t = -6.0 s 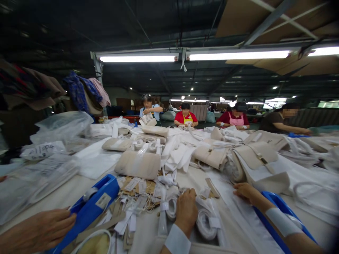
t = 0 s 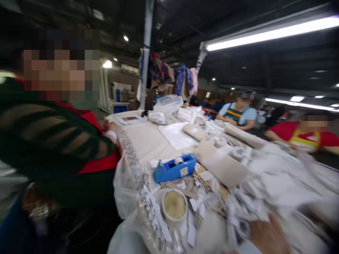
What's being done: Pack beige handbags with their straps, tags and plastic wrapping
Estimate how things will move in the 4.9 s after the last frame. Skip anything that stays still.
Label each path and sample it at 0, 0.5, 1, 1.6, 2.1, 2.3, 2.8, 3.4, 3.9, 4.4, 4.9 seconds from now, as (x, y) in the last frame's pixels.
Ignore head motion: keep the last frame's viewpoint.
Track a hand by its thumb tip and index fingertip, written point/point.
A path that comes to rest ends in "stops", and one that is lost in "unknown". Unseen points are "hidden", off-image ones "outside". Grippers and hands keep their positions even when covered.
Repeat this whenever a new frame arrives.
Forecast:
white plastic wrapping strip: hidden (271, 220) (287, 216) (309, 247) (308, 251) outside outside (308, 251) (287, 238) outside outside

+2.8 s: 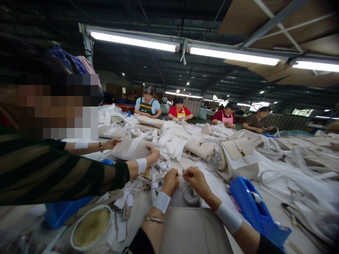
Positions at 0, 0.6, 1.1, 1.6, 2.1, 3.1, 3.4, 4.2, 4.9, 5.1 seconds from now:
white plastic wrapping strip: (181, 176) (178, 174) (169, 176) (175, 237) (180, 253) outside outside outside outside outside
left hand: (182, 174)/(180, 176) (172, 164)/(173, 165) (171, 161)/(174, 161) (184, 175)/(183, 177) (187, 187)/(184, 184) (182, 211)/(189, 210) (182, 231)/(192, 222) outside/(194, 244) outside/(192, 239) outside/(192, 241)
right hand: (187, 178)/(184, 178) (182, 179)/(182, 175) (176, 181)/(176, 182) (181, 224)/(178, 233) outside/(184, 253) outside outside outside outside outside

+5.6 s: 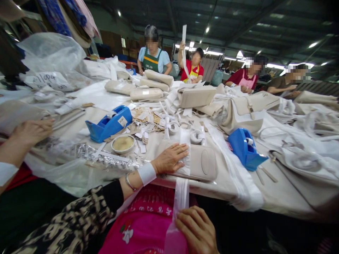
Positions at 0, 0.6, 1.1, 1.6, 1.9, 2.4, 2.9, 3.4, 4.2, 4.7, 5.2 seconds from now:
white plastic wrapping strip: (183, 180) (189, 161) (184, 148) (185, 152) (185, 153) (185, 154) (185, 153) (186, 151) (187, 150) (187, 152) (186, 153)
left hand: (184, 166)/(189, 155) (182, 164)/(189, 155) (175, 155)/(182, 144) (183, 161)/(186, 148) (183, 162)/(187, 150) (185, 160)/(186, 153) (186, 156)/(189, 147) (184, 153)/(190, 145) (184, 154)/(190, 145) (183, 153)/(190, 146) (186, 155)/(190, 146)
right hand: (183, 228)/(177, 224) (192, 152)/(187, 151) (189, 134)/(189, 138) (186, 137)/(185, 140) (186, 138)/(186, 140) (185, 136)/(186, 136) (194, 124)/(190, 123) (266, 145)/(266, 148) (272, 159)/(269, 161) (254, 159)/(253, 160) (186, 133)/(187, 136)

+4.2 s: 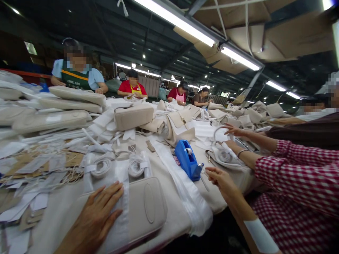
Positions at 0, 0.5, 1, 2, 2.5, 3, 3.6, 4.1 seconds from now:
white plastic wrapping strip: (122, 201) (121, 206) (122, 207) (124, 208) (118, 209) (119, 207) (120, 204) (120, 208)
right hand: (206, 171)/(206, 171) (194, 177)/(194, 178) (121, 172)/(123, 176) (124, 172)/(125, 163) (173, 142)/(173, 140) (196, 159)/(195, 157) (202, 172)/(201, 175) (166, 169)/(168, 173)

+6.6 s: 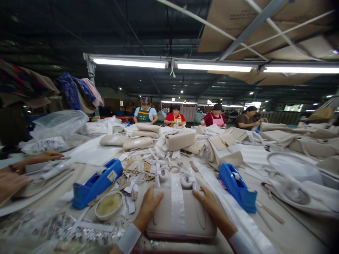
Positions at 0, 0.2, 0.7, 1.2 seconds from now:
beige handbag with coiled straps: (179, 212) (178, 214) (178, 228) (188, 223)
white plastic wrapping strip: (177, 205) (177, 206) (177, 219) (182, 221)
left hand: (160, 193)/(153, 186) (161, 194)/(155, 187) (157, 204)/(152, 191) (208, 192)/(216, 194)
right hand: (195, 190)/(197, 186) (195, 192)/(198, 189) (202, 208)/(205, 199) (218, 230)/(214, 215)

